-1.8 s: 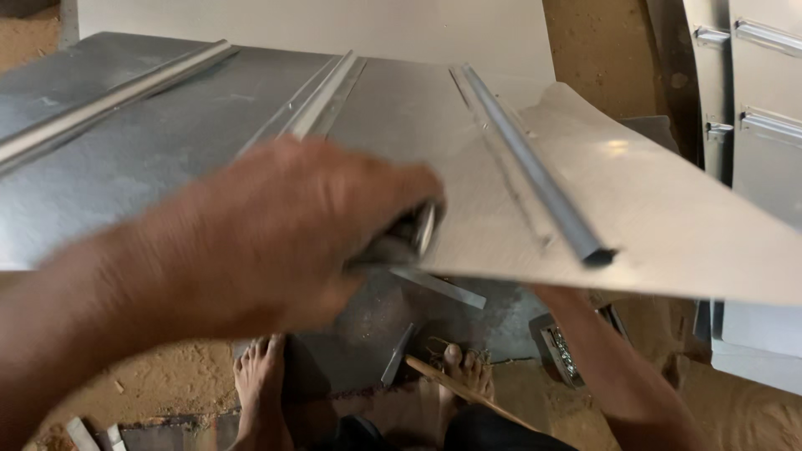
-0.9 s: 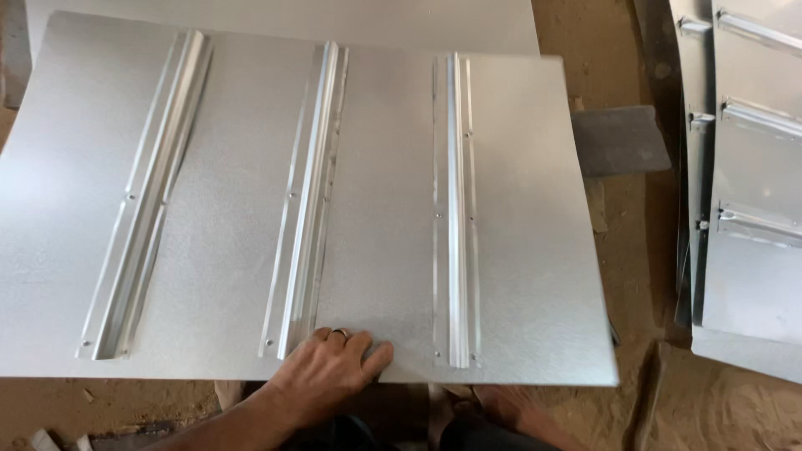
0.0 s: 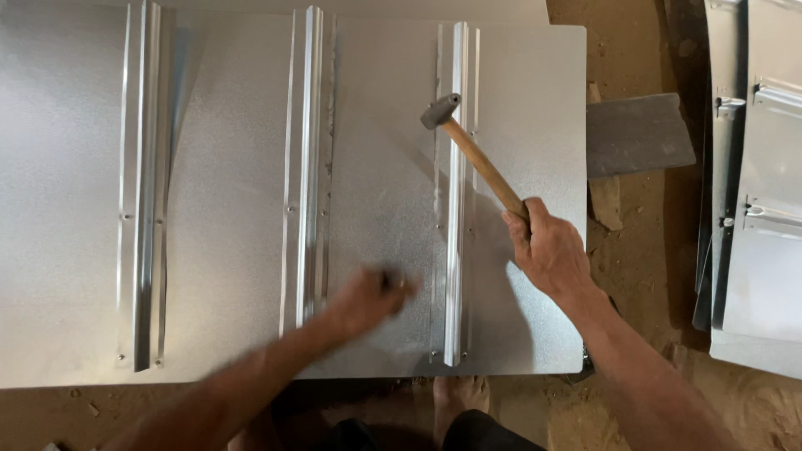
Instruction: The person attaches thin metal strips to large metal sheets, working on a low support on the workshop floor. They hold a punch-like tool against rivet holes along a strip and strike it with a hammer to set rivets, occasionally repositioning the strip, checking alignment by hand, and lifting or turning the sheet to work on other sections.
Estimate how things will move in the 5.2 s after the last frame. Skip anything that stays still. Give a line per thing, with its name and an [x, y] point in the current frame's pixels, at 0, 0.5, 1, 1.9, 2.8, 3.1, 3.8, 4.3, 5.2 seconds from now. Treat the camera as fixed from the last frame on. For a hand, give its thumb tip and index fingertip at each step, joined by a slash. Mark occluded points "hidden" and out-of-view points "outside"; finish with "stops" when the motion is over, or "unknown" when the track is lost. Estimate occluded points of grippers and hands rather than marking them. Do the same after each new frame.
metal sheet with three riveted ribs: [282, 198] [282, 198] [282, 198] [293, 201] [153, 225] [124, 165] [293, 239] [291, 214] [291, 214]
wooden-handled hammer: [486, 173] [658, 160] [637, 163] [424, 426] [424, 426] [424, 426] outside [371, 179] [389, 130]
steel rivet punch: [391, 281] [445, 111] [425, 66] [144, 366] [134, 411] outside hidden hidden [354, 122]
left hand: [412, 287]/[398, 308] [452, 122]/[449, 111] [436, 67]/[433, 72] [169, 384]/[154, 348] [71, 366]/[100, 372] outside [306, 396]/[315, 392] [321, 380]/[321, 372] [360, 129]/[359, 116]
right hand: [507, 214]/[520, 223] [693, 225]/[672, 227] [699, 230]/[650, 217] unknown

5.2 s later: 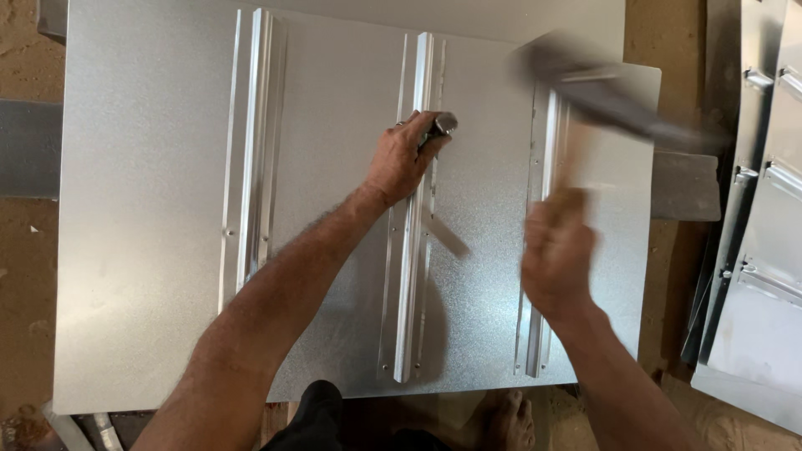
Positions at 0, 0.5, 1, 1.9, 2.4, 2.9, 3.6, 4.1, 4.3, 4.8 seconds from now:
metal sheet with three riveted ribs: [376, 210] [376, 210] [376, 210] [376, 210] [376, 210] [376, 210] [376, 210] [390, 215] [401, 231] [369, 156]
wooden-handled hammer: [570, 169] [734, 162] outside [685, 168] [620, 196] outside outside stops
steel rivet punch: [439, 129] [438, 121] [400, 87] [438, 127] [407, 89] [391, 285] hidden hidden hidden hidden
left hand: [444, 137]/[445, 124] [441, 127]/[438, 114] [400, 85]/[407, 85] [446, 138]/[446, 126] [411, 88]/[415, 84] [405, 314]/[397, 280] [364, 355]/[394, 334] [375, 378]/[389, 358] [383, 413]/[403, 405] [456, 390]/[416, 366]
right hand: [548, 201]/[546, 206] [629, 175]/[596, 201] [706, 198]/[649, 193] [584, 212]/[563, 226] [538, 211]/[526, 219] [513, 411]/[511, 410] [451, 442]/[458, 440] [448, 425]/[444, 417] [458, 341]/[456, 331] [456, 214]/[458, 208]

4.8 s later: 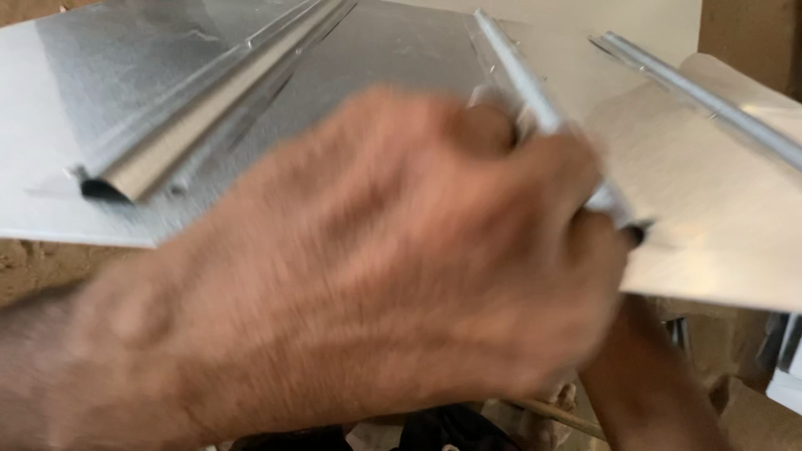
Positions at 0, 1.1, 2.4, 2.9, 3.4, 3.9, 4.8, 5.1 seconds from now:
metal sheet with three riveted ribs: [432, 81] [420, 175] [420, 175] [420, 175] [420, 175] [420, 175] [436, 187] [441, 148]
wooden-handled hammer: [554, 413] [547, 163] [628, 120] [550, 123] [549, 136] [533, 204] [520, 407] [520, 407]
steel rivet punch: hidden hidden [489, 108] [481, 104] [484, 113] [451, 72] hidden hidden
left hand: [513, 250]/[473, 234] [407, 343]/[437, 337] [493, 116]/[495, 99] [488, 110]/[487, 101] [488, 116]/[490, 103] [459, 71]/[458, 73] [400, 332]/[424, 315] [450, 293]/[455, 281]
right hand: [508, 184]/[510, 179] [546, 186]/[539, 200] [620, 183]/[615, 204] [556, 170]/[557, 193] [564, 177]/[553, 198] [533, 243]/[540, 257] [489, 411]/[488, 422] [522, 265]/[517, 266]

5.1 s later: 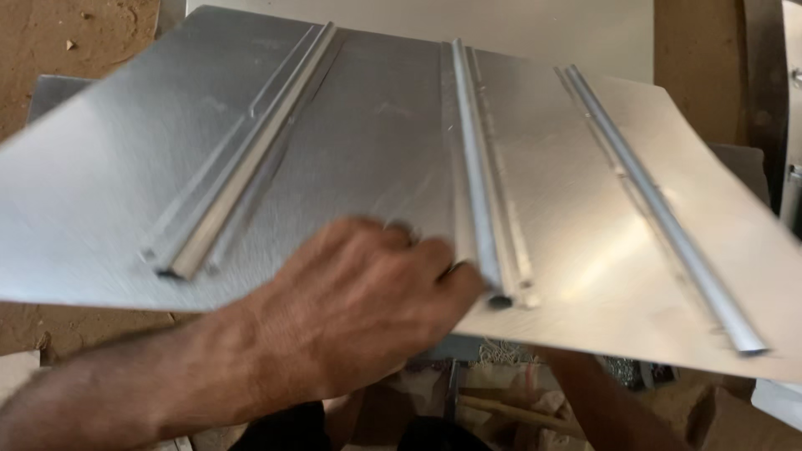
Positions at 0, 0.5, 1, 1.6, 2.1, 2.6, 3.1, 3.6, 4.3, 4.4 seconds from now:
metal sheet with three riveted ribs: [420, 150] [338, 32] [407, 199] [410, 195] [407, 188] [407, 188] [407, 188] [407, 188] [467, 188] [468, 187]
wooden-handled hammer: [508, 412] hidden hidden [508, 311] [484, 149] [585, 60] [565, 94] [466, 286] [450, 392] [450, 392]
steel rivet punch: hidden hidden hidden hidden hidden [437, 117] [399, 96] [360, 146] hidden hidden
left hand: [430, 285]/[436, 275] [495, 165]/[486, 144] [414, 352]/[424, 344] [405, 344]/[423, 339] [413, 329]/[414, 321] [444, 126]/[445, 112] [409, 99]/[411, 95] [387, 142]/[377, 154] [332, 324]/[356, 306] [333, 326]/[358, 305]
right hand: [506, 274]/[502, 276] [473, 163]/[484, 166] [486, 393]/[497, 383] [532, 347]/[534, 348] [486, 175]/[490, 178] [572, 126]/[564, 131] [567, 153]/[557, 181] [477, 307]/[487, 321] [471, 383]/[461, 384] [460, 387]/[453, 384]

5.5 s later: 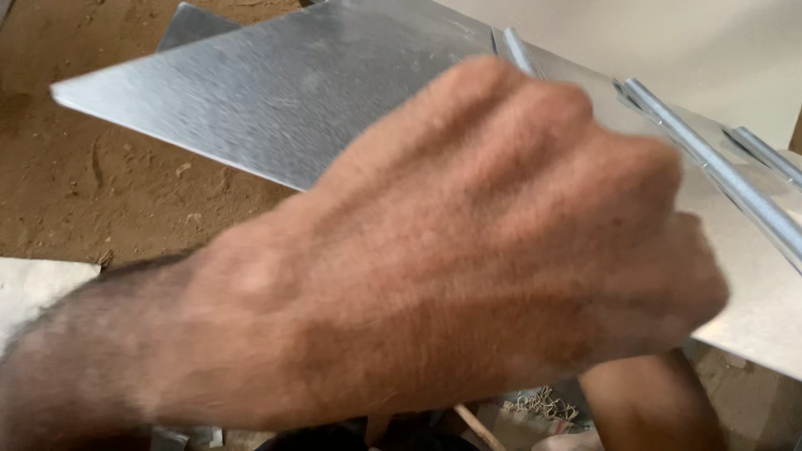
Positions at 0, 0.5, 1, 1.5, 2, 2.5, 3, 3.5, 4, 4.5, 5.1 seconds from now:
metal sheet with three riveted ribs: [451, 50] [577, 243] [570, 223] [566, 213] [566, 213] [566, 213] [566, 213] [566, 213] [578, 244] [598, 196] [582, 78]
wooden-handled hammer: [476, 426] [476, 426] [508, 389] [544, 169] [691, 114] outside [704, 99] [548, 305] [475, 429] stops
steel rivet punch: hidden hidden [405, 350] [479, 92] [498, 117] [478, 94] [472, 89] [461, 108] hidden hidden hidden
left hand: [583, 251]/[609, 262] [417, 361]/[437, 355] [419, 343]/[418, 329] [488, 94]/[488, 85] [508, 127]/[505, 116] [496, 102]/[491, 99] [484, 92]/[484, 94] [480, 120]/[473, 125] [389, 339]/[413, 324] [498, 297]/[476, 286] [561, 189]/[574, 203]
right hand: [557, 209]/[558, 212] [481, 428]/[487, 430] [523, 421]/[530, 421] [543, 193]/[542, 209] [668, 160]/[646, 183] [756, 142]/[696, 189] [683, 167]/[654, 202] [551, 332]/[550, 345] [516, 436]/[508, 426] [487, 309]/[509, 290] [572, 207]/[588, 202]

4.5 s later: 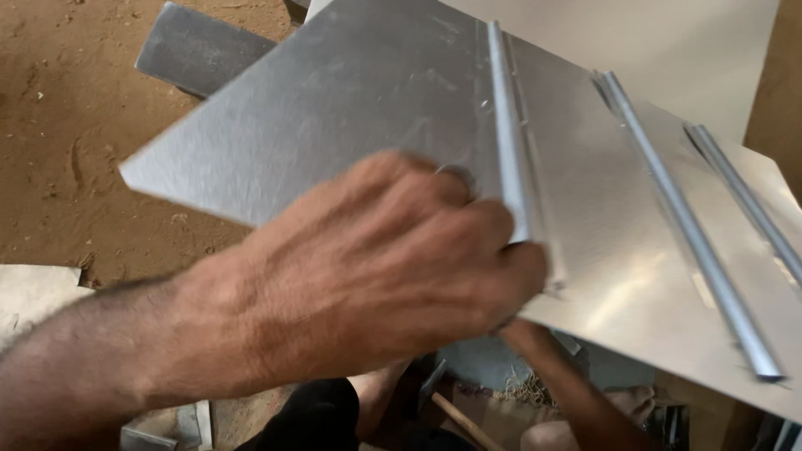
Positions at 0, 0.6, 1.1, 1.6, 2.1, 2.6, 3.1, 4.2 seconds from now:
metal sheet with three riveted ribs: [564, 169] [547, 69] [542, 225] [547, 206] [540, 204] [540, 204] [540, 204] [630, 104]
wooden-handled hammer: [464, 422] [464, 422] [464, 422] [493, 303] [530, 127] [550, 145] [491, 178] [675, 366]
steel rivet punch: hidden hidden hidden hidden [429, 128] [461, 116] [411, 84] hidden
left hand: [482, 267]/[461, 259] [531, 160]/[542, 171] [386, 350]/[391, 346] [391, 341]/[394, 335] [440, 138]/[439, 139] [465, 127]/[468, 113] [416, 78]/[417, 75] [537, 216]/[566, 221]
right hand: [473, 301]/[493, 282] [549, 201]/[564, 196] [479, 412]/[487, 414] [515, 331]/[510, 333] [532, 156]/[534, 172] [531, 164]/[528, 194] [494, 198]/[501, 207] [679, 395]/[663, 401]

